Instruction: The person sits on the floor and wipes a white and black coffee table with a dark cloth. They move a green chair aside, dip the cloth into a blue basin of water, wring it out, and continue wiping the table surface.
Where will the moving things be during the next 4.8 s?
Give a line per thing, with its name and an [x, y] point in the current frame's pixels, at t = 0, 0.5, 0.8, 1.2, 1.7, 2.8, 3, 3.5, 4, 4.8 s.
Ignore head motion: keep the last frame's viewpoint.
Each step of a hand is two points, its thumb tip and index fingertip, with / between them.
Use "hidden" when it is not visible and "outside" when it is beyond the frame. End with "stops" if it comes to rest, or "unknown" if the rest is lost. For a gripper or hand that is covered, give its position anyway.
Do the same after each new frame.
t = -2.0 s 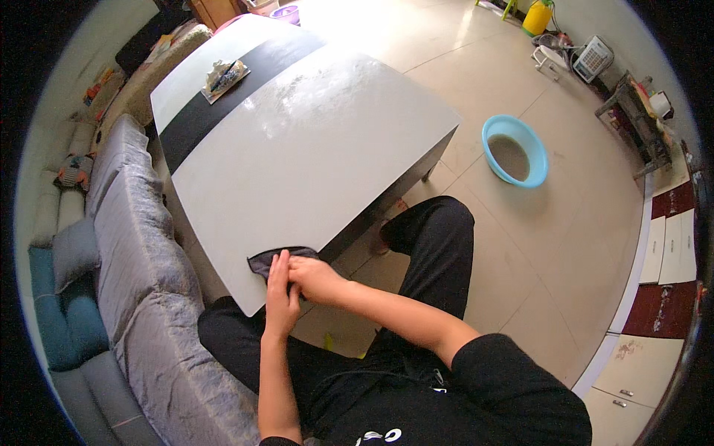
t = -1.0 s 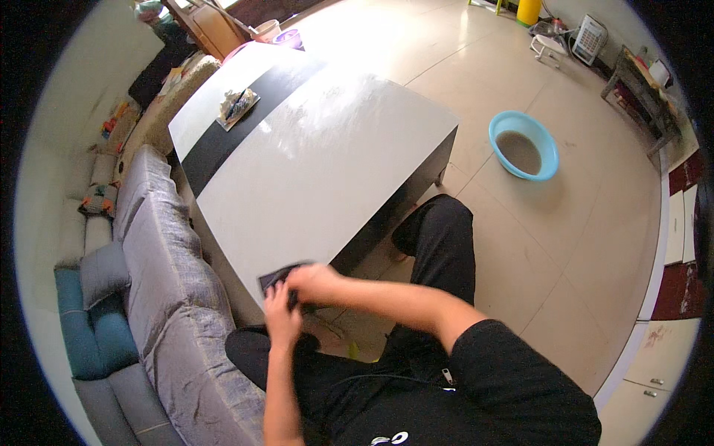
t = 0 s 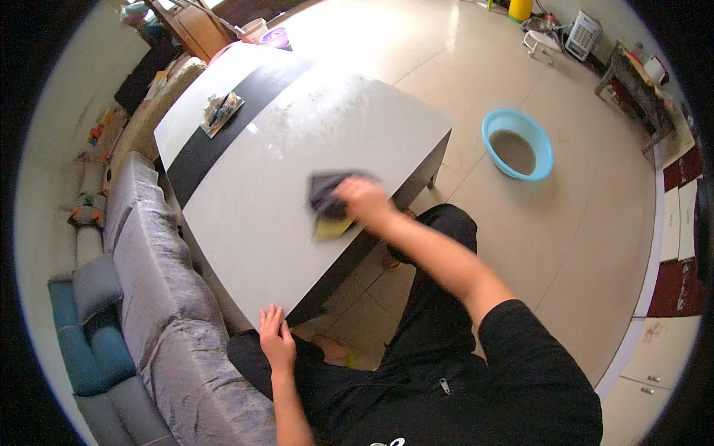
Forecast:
dark grey cloth with yellow underside: [337, 201] [355, 216] [433, 123] [300, 233] [374, 139] [290, 280] [358, 198] [270, 243] [302, 231] [410, 152]
left hand: [283, 323]/[280, 309] [283, 321]/[279, 311] [288, 321]/[283, 310] [279, 318]/[277, 310] [254, 345]/[252, 340] [280, 327]/[279, 320] [285, 334]/[283, 325] [292, 230]/[271, 208] [333, 247]/[317, 217] [408, 180]/[414, 149]
right hand: [354, 201]/[342, 193] [376, 215]/[365, 208] [442, 125]/[448, 114] [311, 247]/[302, 230] [396, 147]/[393, 141] [314, 285]/[295, 276] [373, 205]/[362, 191] [291, 241]/[281, 231] [512, 366]/[527, 351] [470, 435]/[487, 421]

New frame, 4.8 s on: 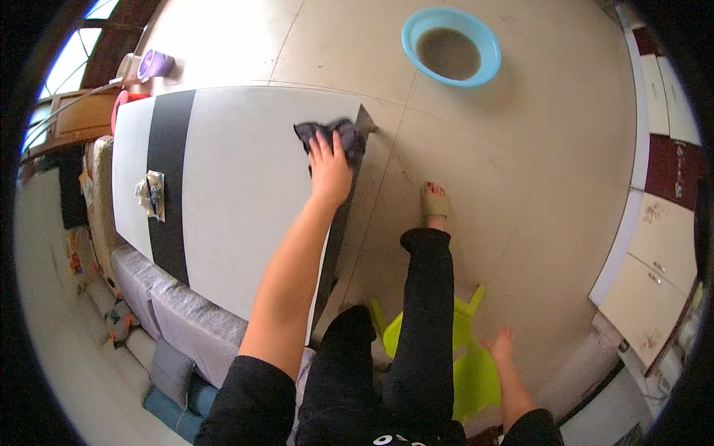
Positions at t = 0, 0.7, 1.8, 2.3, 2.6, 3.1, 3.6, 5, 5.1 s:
dark grey cloth with yellow underside: [331, 142] [314, 225] [356, 187] [356, 182] [355, 186] [346, 179] [316, 164] [459, 52] [452, 64]
green plastic chair with bear-shaped back: [460, 357] [483, 370] outside outside outside outside outside outside outside
left hand: [344, 170]/[333, 137] [327, 248]/[317, 218] [385, 190]/[355, 180] [381, 180]/[349, 179] [379, 183]/[343, 183] [368, 178]/[333, 178] [335, 158]/[304, 164] [476, 65]/[461, 47] [469, 74]/[450, 60]
right hand: [487, 346]/[499, 330] [499, 402]/[506, 405] outside outside outside outside outside [484, 49]/[485, 56] [481, 55]/[483, 61]

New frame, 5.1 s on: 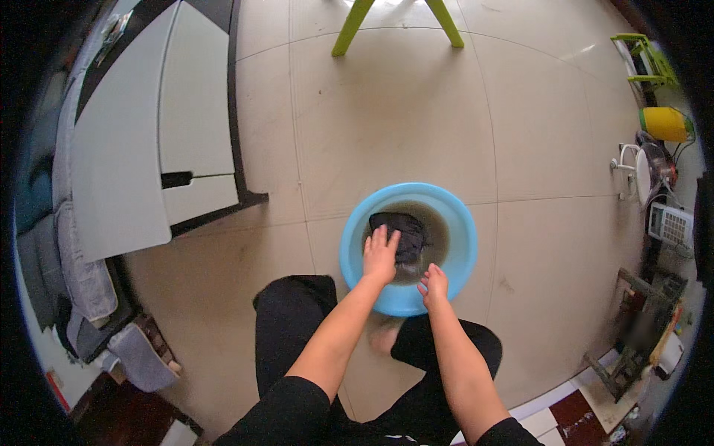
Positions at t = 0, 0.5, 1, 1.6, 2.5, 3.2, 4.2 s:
dark grey cloth with yellow underside: [397, 236] [427, 251] [409, 244] [416, 253] [417, 252] [446, 256] [428, 261]
left hand: [393, 260]/[400, 232] [440, 260]/[429, 271] [411, 237]/[404, 219] [424, 230]/[413, 232] [410, 226]/[402, 218] [451, 251]/[450, 249] [439, 224]/[435, 240]
right hand: [431, 262]/[430, 264] [432, 235]/[423, 240] [435, 255]/[424, 254] [440, 244]/[420, 247] [442, 253]/[430, 251] [451, 242]/[435, 243] [411, 266]/[414, 264]

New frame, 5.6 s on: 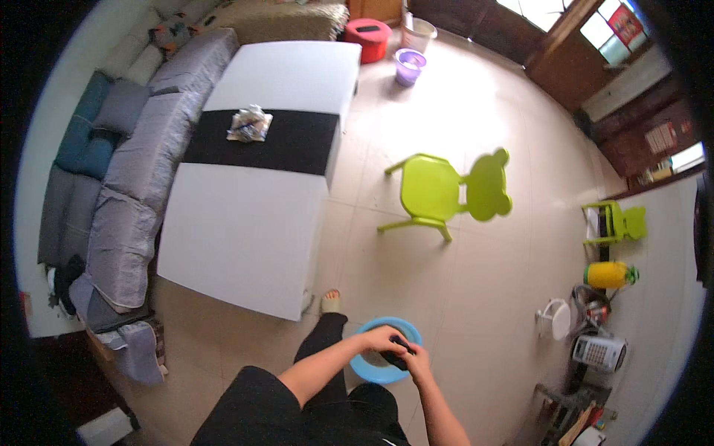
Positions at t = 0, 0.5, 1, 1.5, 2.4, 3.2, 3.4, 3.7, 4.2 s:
dark grey cloth with yellow underside: [397, 352] [327, 196] [313, 106] [307, 81] [311, 135] [316, 146] [313, 163] [303, 179] [321, 110]
left hand: [404, 351]/[406, 345] [312, 190]/[309, 180] [301, 117]/[295, 114] [308, 104]/[302, 107] [318, 143]/[302, 139] [317, 153]/[305, 150] [320, 176]/[307, 172] [310, 182]/[295, 186] [327, 118]/[316, 113]
right hand: [398, 350]/[400, 346] [341, 194]/[348, 187] [327, 98]/[327, 94] [325, 68]/[324, 67] [324, 140]/[308, 135] [321, 150]/[310, 148] [328, 169]/[313, 169] [322, 182]/[308, 179] [330, 118]/[319, 113]

